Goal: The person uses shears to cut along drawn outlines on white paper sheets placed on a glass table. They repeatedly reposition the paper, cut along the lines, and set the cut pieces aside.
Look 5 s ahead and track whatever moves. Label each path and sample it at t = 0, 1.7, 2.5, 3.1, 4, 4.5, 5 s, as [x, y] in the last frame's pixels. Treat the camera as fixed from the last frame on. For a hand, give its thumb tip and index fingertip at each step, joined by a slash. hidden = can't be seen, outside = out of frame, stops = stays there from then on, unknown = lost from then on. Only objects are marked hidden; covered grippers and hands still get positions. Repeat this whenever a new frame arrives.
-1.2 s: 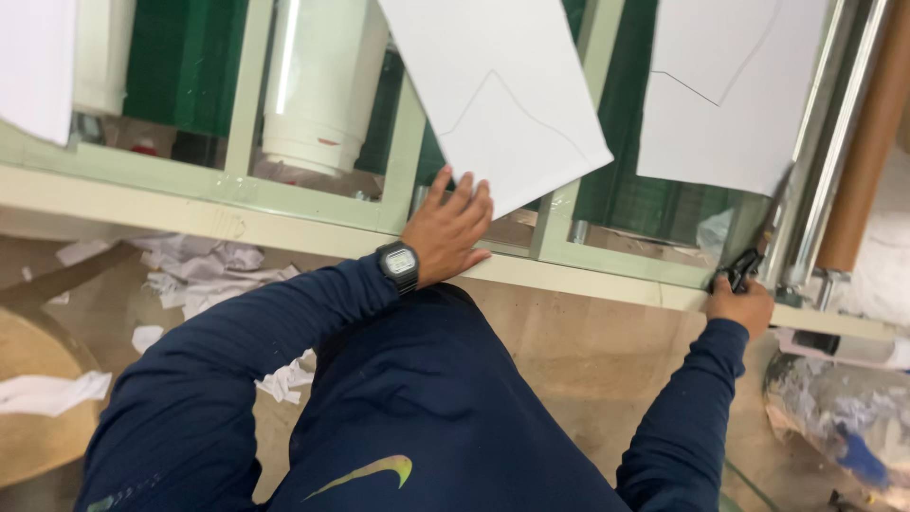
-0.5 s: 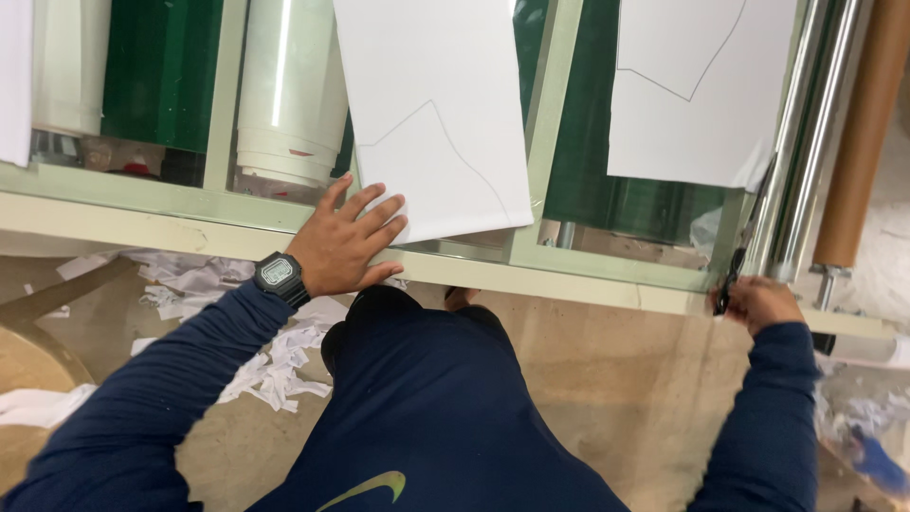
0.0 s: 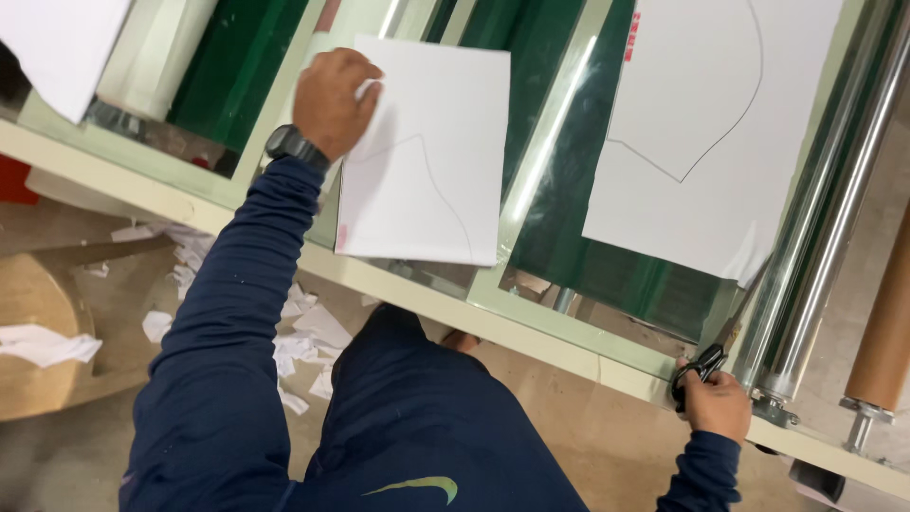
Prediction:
large black-handled shears: [728, 331] [714, 320] [456, 412] [451, 377] [452, 361] [457, 362] [462, 350]
white sheet with drawn outline: [424, 156] [384, 168] [363, 175] [360, 185] [361, 190] stops
left hand: [379, 85]/[380, 78] [442, 75]/[447, 44] [410, 292]/[415, 262] [407, 300]/[413, 269] [406, 297]/[407, 271] [404, 291]/[404, 272] [402, 290]/[405, 275]
right hand: [686, 368]/[705, 391] [669, 346]/[678, 374] [447, 473]/[457, 463] [432, 430]/[449, 427] [433, 415]/[451, 417] [437, 415]/[458, 418] [448, 409]/[469, 412]

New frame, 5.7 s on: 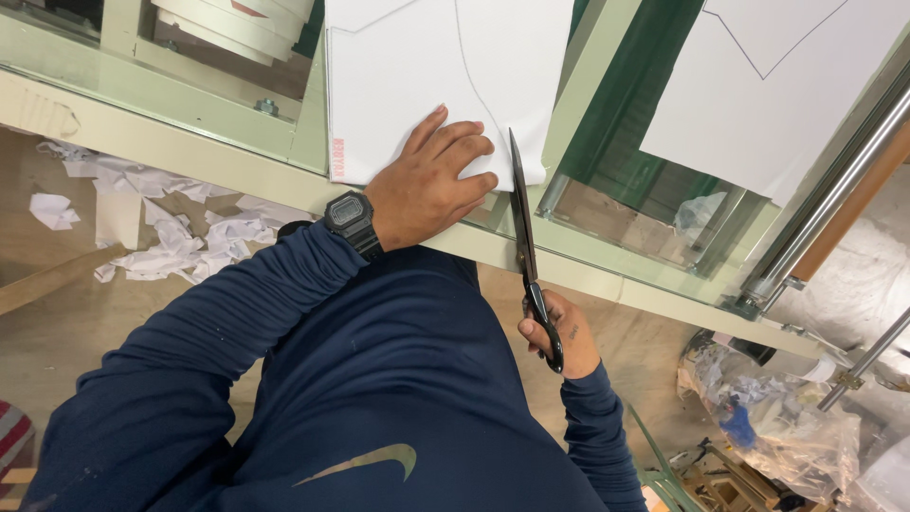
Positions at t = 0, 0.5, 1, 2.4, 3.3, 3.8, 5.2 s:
large black-handled shears: [525, 260] [536, 258] [542, 249] [544, 224] [535, 210] [532, 206] [516, 196]
white sheet with drawn outline: [442, 60] [440, 58] [440, 55] [425, 62] [419, 63] [417, 60] [414, 56]
left hand: [479, 206]/[488, 183] [479, 197]/[485, 181] [473, 197]/[477, 183] [462, 193]/[465, 183] [457, 198]/[467, 187] [454, 196]/[465, 186] [460, 203]/[467, 192]
right hand: [519, 322]/[526, 317] [533, 317]/[544, 315] [548, 311]/[553, 305] [547, 281]/[566, 280] [545, 267]/[557, 263] [542, 263]/[552, 262] [521, 252]/[534, 260]

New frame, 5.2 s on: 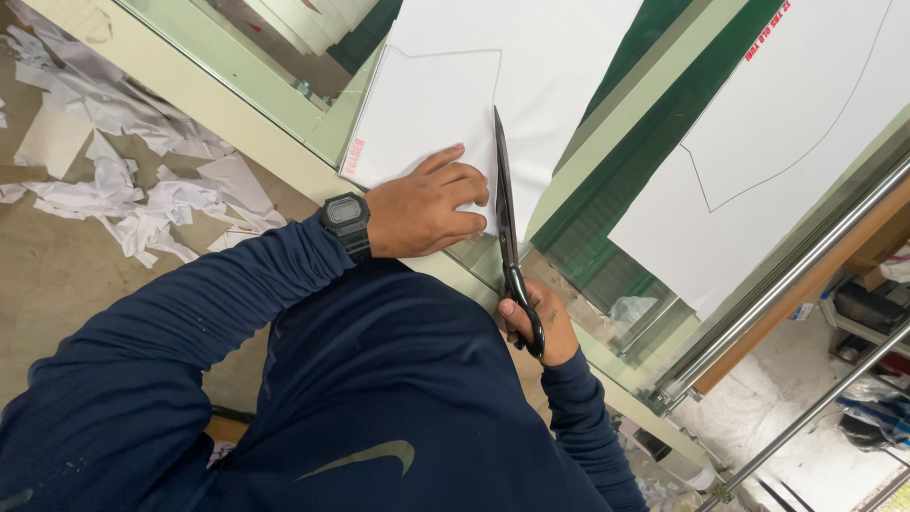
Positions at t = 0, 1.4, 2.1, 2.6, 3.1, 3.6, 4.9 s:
large black-handled shears: [509, 245] [507, 237] [512, 232] [512, 229] [517, 217] [518, 205] [520, 183]
white sheet with drawn outline: [469, 92] [482, 88] [495, 94] [496, 91] [496, 87] stops
left hand: [466, 239]/[477, 230] [497, 230]/[504, 212] [437, 132]/[431, 113] [442, 132]/[435, 114] stops
right hand: [503, 298]/[508, 308] [503, 296]/[498, 301] [499, 288]/[501, 303] [493, 287]/[497, 302] [508, 278]/[503, 290] [504, 265]/[502, 280] [508, 245]/[508, 261]

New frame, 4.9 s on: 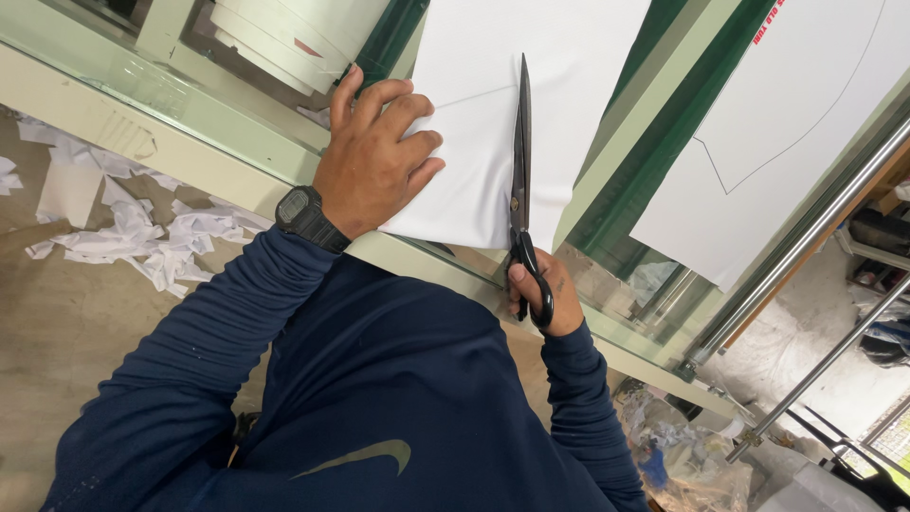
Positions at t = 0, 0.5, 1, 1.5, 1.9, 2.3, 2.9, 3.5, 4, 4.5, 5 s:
large black-handled shears: [519, 202] [525, 185] [545, 172] [545, 144] [540, 92] [528, 44] [616, 89] [638, 247] [613, 281] [572, 259] [663, 86]
white sheet with drawn outline: [483, 114] [483, 119] [477, 119] [474, 132] [473, 120] [468, 125] [461, 130] [481, 171] [537, 177] [489, 166] [594, 153]
white offcut scrap: hidden hidden hidden hidden hidden [564, 103] [564, 103] [413, 374] hidden hidden hidden
left hand: [438, 168]/[433, 148] [438, 169]/[434, 149] [440, 170]/[431, 157] [440, 176]/[432, 162] [440, 174]/[435, 161] [439, 170]/[434, 160] [437, 172]/[434, 143] [395, 357]/[414, 333] [480, 314]/[483, 299] [467, 64]/[510, 5] [445, 124]/[442, 36]
right hand: [513, 265]/[514, 278] [532, 252]/[521, 264] [562, 237]/[546, 249] [570, 200]/[553, 215] [558, 153]/[555, 176] [542, 104]/[549, 140] [587, 147]/[610, 147] [583, 305]/[595, 289] [554, 324]/[566, 309] [509, 298]/[533, 294] [619, 158]/[654, 146]

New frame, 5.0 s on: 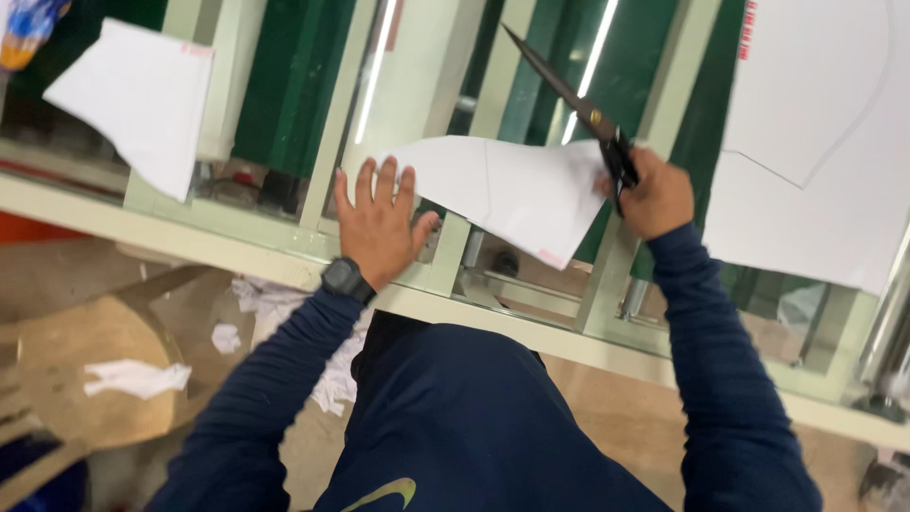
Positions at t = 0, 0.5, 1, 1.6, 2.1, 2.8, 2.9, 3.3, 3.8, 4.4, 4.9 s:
large black-handled shears: [594, 119] [754, 125] [795, 238] [770, 238] [731, 230] stops
white sheet with drawn outline: [515, 188] [545, 181] [545, 181] [545, 181] [549, 181] [537, 176] [537, 177] [534, 176] [533, 176] stops
left hand: [432, 215]/[407, 169] [454, 464]/[469, 427] outside [620, 471]/[606, 458] [370, 233]/[353, 222] [382, 226]/[366, 221] stops
right hand: [596, 183]/[624, 161] [703, 208]/[742, 209] [735, 303]/[769, 315] [721, 303]/[763, 315] [605, 224]/[618, 232] [591, 215]/[601, 224] stops

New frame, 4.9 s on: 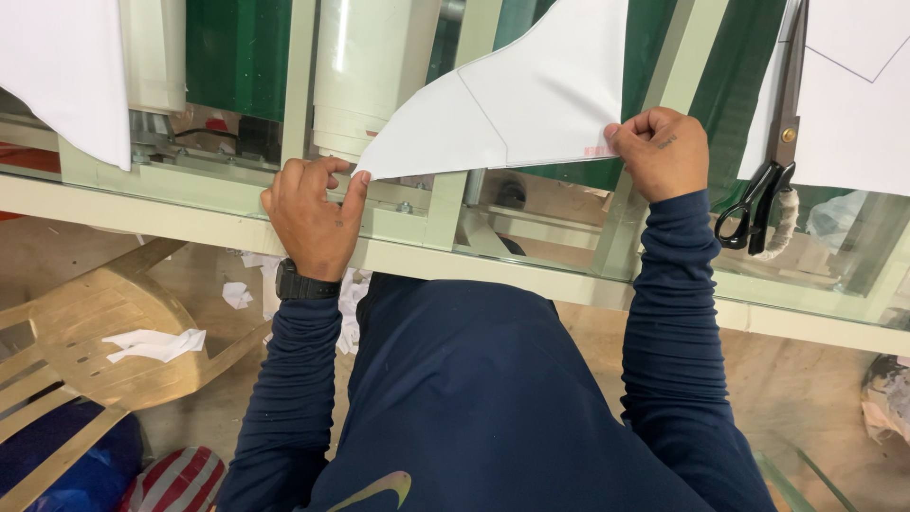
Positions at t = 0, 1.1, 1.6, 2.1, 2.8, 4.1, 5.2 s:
left hand: [366, 177]/[344, 170] [487, 191]/[476, 135] [486, 190]/[475, 134] [489, 191]/[478, 135] [489, 190]/[478, 134] [485, 190]/[474, 134] [476, 192]/[474, 145]
right hand: [610, 129]/[622, 140] [607, 126]/[623, 138] [470, 151]/[470, 85] [596, 63]/[611, 13] [567, 57]/[581, 5] [572, 182]/[584, 134] [721, 223]/[766, 209]

